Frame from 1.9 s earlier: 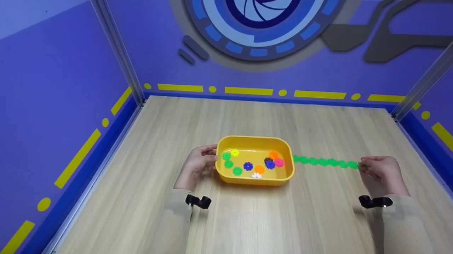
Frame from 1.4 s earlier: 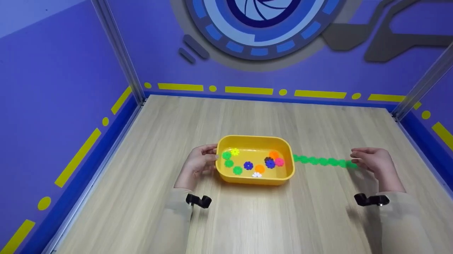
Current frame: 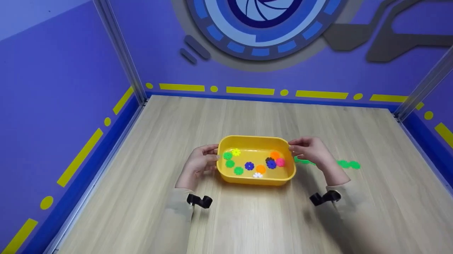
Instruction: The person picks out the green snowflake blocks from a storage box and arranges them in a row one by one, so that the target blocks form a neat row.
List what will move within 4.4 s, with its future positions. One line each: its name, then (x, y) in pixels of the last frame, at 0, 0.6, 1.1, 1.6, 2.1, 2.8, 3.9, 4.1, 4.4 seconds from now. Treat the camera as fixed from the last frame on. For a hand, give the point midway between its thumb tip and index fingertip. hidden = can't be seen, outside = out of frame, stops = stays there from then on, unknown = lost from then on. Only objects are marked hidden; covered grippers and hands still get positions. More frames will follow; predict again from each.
green snowflake block: (239, 171) (239, 171) (239, 171) (239, 171) (237, 171) (240, 170) (254, 163) (259, 162) (267, 159)
right hand: (292, 148) (267, 153) (249, 159) (240, 168) (238, 173) (244, 171) (258, 163) (263, 162) (271, 159)

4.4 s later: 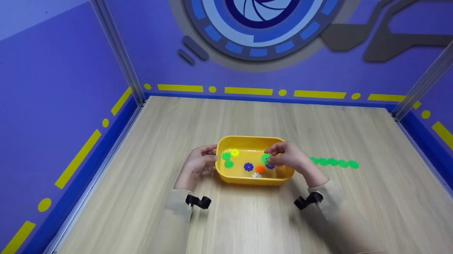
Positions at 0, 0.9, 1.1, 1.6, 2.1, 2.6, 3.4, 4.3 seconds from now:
green snowflake block: (266, 159) (295, 155) (302, 154) (320, 154) (338, 155) (355, 156) (364, 164) (363, 165)
right hand: (269, 159) (297, 156) (305, 155) (323, 155) (340, 155) (357, 158) (367, 165) (370, 164)

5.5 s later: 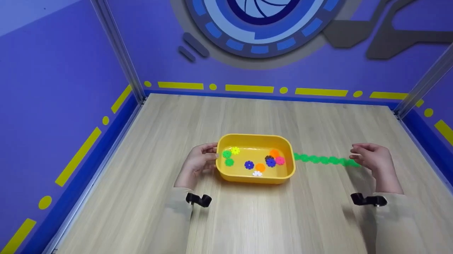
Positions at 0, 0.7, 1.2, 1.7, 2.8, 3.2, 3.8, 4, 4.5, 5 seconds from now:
right hand: (352, 148) (326, 144) (307, 142) (289, 143) (243, 151) (234, 157) (230, 163) (230, 162) (233, 165) (237, 164)

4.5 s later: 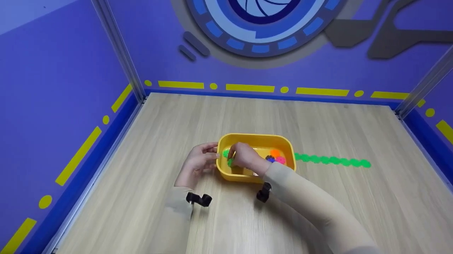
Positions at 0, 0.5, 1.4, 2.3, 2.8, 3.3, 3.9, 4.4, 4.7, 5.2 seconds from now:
green snowflake block: (230, 162) (234, 163) (242, 161) (251, 157) (257, 154) (266, 151) (281, 151) (289, 152) (294, 153) (306, 154)
right hand: (233, 165) (237, 164) (246, 161) (255, 157) (260, 154) (269, 152) (283, 152) (293, 153) (298, 153) (309, 154)

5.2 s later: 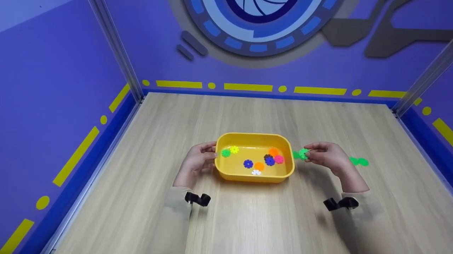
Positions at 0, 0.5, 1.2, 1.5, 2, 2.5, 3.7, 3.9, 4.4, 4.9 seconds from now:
green snowflake block: (304, 153) (316, 153) (337, 154) (348, 155) (360, 158) (368, 161) (375, 162) stops
right hand: (307, 153) (320, 152) (342, 154) (351, 156) (363, 159) (371, 162) (382, 162) (384, 162) (371, 148) (347, 139)

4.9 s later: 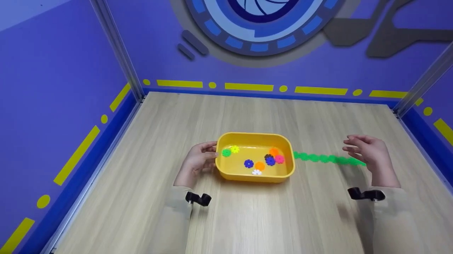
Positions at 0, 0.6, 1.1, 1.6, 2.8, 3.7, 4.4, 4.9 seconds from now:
green snowflake block: (226, 152) (226, 152) (226, 152) (226, 152) (226, 152) (227, 156) (235, 152) (245, 149)
right hand: (348, 139) (315, 136) (290, 135) (267, 137) (231, 148) (230, 159) (236, 156) (248, 152)

